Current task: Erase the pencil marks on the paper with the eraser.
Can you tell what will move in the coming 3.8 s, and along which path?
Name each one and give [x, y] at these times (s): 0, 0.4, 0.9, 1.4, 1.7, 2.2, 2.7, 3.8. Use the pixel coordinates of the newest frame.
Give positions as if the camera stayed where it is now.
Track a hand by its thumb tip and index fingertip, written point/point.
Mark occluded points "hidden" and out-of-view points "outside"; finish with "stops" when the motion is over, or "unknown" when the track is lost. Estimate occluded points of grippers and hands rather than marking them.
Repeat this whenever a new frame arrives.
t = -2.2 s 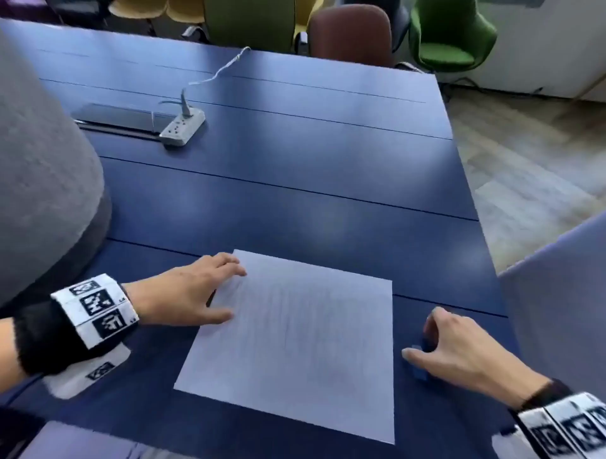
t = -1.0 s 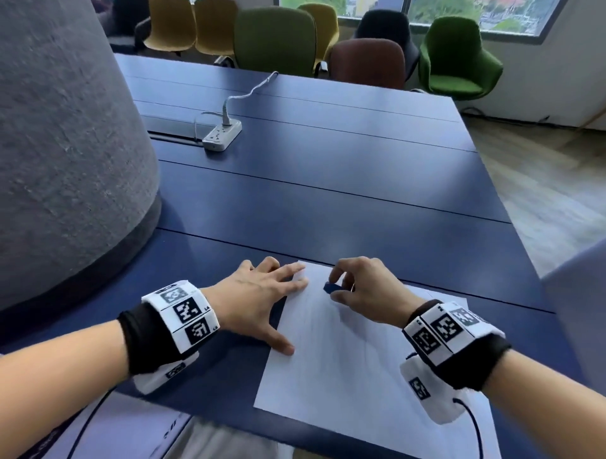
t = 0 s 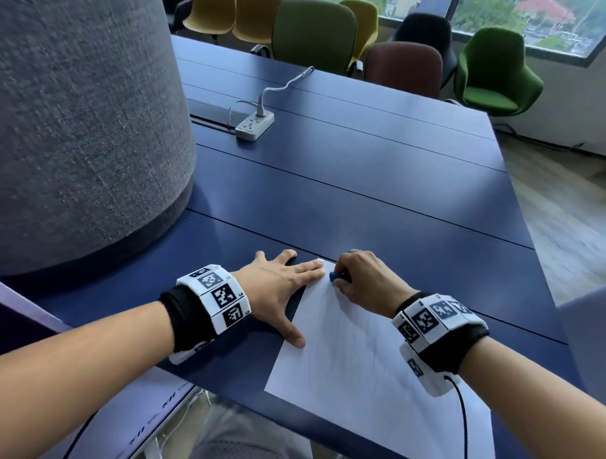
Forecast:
small blue eraser: [337, 276] [337, 276] [323, 302] [329, 287] [328, 291] [337, 276] [334, 283] [337, 285]
right hand: [334, 276]/[340, 279] [334, 277]/[340, 278] [323, 306]/[328, 305] [328, 292]/[333, 293] [327, 296]/[333, 295] [337, 281]/[342, 280] [334, 288]/[340, 287] [337, 287]/[346, 288]

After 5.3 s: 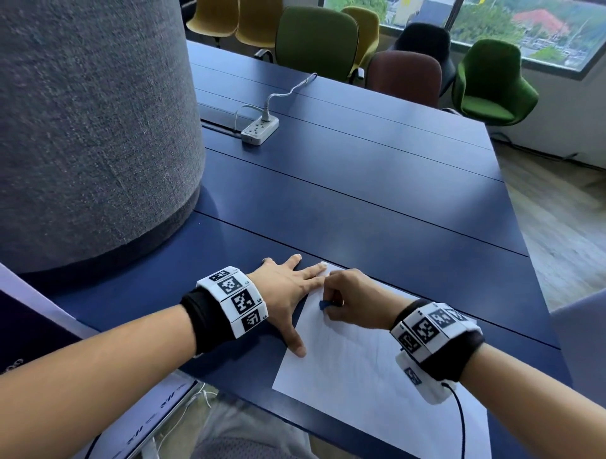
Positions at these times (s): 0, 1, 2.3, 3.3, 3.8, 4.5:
small blue eraser: [327, 305] [318, 340] [318, 319] [319, 373] [323, 326] [330, 305]
right hand: [329, 308]/[333, 307] [321, 346]/[322, 341] [322, 324]/[325, 321] [321, 382]/[320, 374] [323, 330]/[329, 328] [330, 310]/[336, 307]

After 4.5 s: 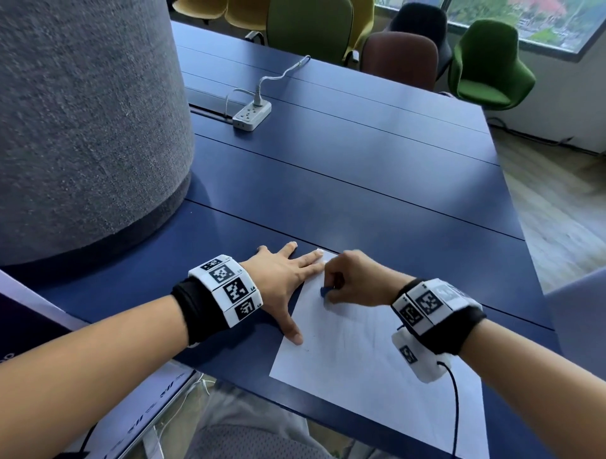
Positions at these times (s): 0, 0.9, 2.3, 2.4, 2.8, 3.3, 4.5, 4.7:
small blue eraser: [327, 292] [338, 272] [335, 282] [337, 277] [338, 279] [338, 276] [323, 304] [322, 325]
right hand: [327, 296]/[333, 293] [338, 276]/[343, 275] [336, 283]/[341, 282] [338, 279]/[343, 278] [336, 281]/[342, 280] [336, 277]/[342, 276] [323, 307]/[328, 305] [324, 328]/[325, 325]

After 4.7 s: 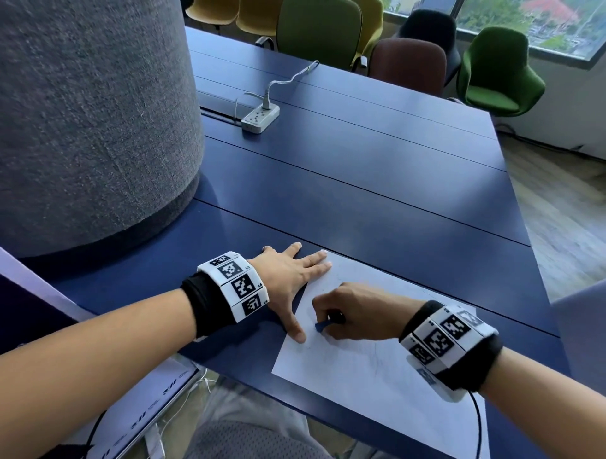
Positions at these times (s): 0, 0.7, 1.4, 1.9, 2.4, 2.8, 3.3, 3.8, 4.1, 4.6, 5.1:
small blue eraser: [324, 325] [322, 321] [326, 344] [336, 325] [359, 304] [363, 290] [352, 319] [360, 312] [357, 321] [361, 304] [358, 308]
white sheet of paper with pencil marks: [388, 343] [388, 343] [388, 343] [396, 358] [408, 370] [419, 374] stops
left hand: [301, 342]/[329, 261] [301, 341]/[332, 265] [302, 343]/[334, 266] [304, 355]/[337, 275] [315, 373]/[346, 282] [317, 372]/[347, 279] [323, 378]/[356, 286] stops
right hand: [326, 327]/[327, 325] [323, 327]/[326, 323] [326, 349]/[328, 342] [334, 328]/[340, 326] [357, 306]/[365, 303] [359, 290]/[368, 288] [351, 320]/[355, 316] [358, 315]/[361, 311] [355, 324]/[361, 321] [359, 305]/[361, 301] [357, 313]/[362, 310]

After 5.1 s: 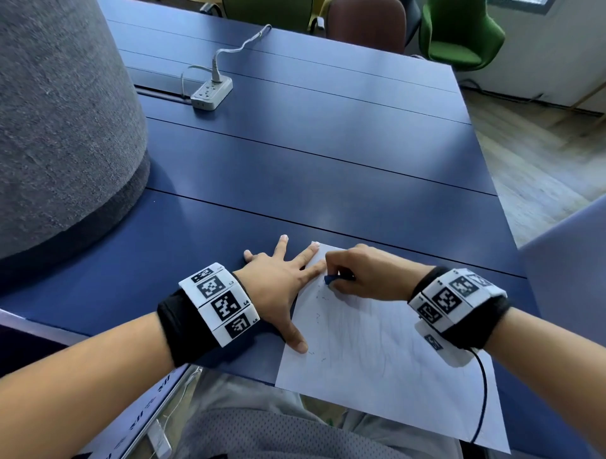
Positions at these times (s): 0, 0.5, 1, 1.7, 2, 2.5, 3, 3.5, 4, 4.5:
small blue eraser: [332, 278] [339, 269] [337, 279] [330, 310] [330, 322] [333, 304] [335, 280] [334, 291] [335, 321] [337, 321]
white sheet of paper with pencil marks: [393, 335] [393, 335] [393, 335] [393, 335] [393, 335] [392, 334] [390, 309] stops
left hand: [303, 354]/[327, 258] [302, 352]/[326, 257] [302, 354]/[327, 257] [303, 353]/[326, 259] [303, 354]/[326, 259] [303, 349]/[326, 256] [304, 341]/[325, 255] stops
right hand: [332, 284]/[337, 280] [337, 274]/[344, 271] [336, 280]/[344, 278] [330, 313]/[337, 309] [329, 325]/[334, 321] [331, 310]/[337, 306] [335, 283]/[341, 282] [331, 293]/[333, 287] [333, 324]/[335, 320] [334, 327]/[342, 322]

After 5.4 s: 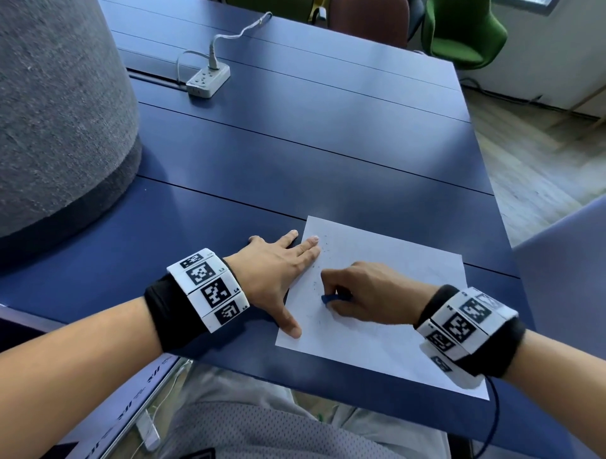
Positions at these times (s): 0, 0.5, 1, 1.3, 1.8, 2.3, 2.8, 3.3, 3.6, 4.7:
small blue eraser: [330, 298] [333, 308] [328, 319] [334, 325] [334, 332] [336, 256] [333, 269] [337, 256] [337, 279] [336, 290]
right hand: [328, 302]/[335, 298] [329, 313]/[333, 309] [326, 322]/[327, 318] [333, 326]/[337, 322] [329, 336]/[340, 331] [334, 259]/[343, 258] [332, 272]/[340, 270] [333, 260]/[341, 258] [335, 283]/[342, 280] [334, 295]/[336, 291]

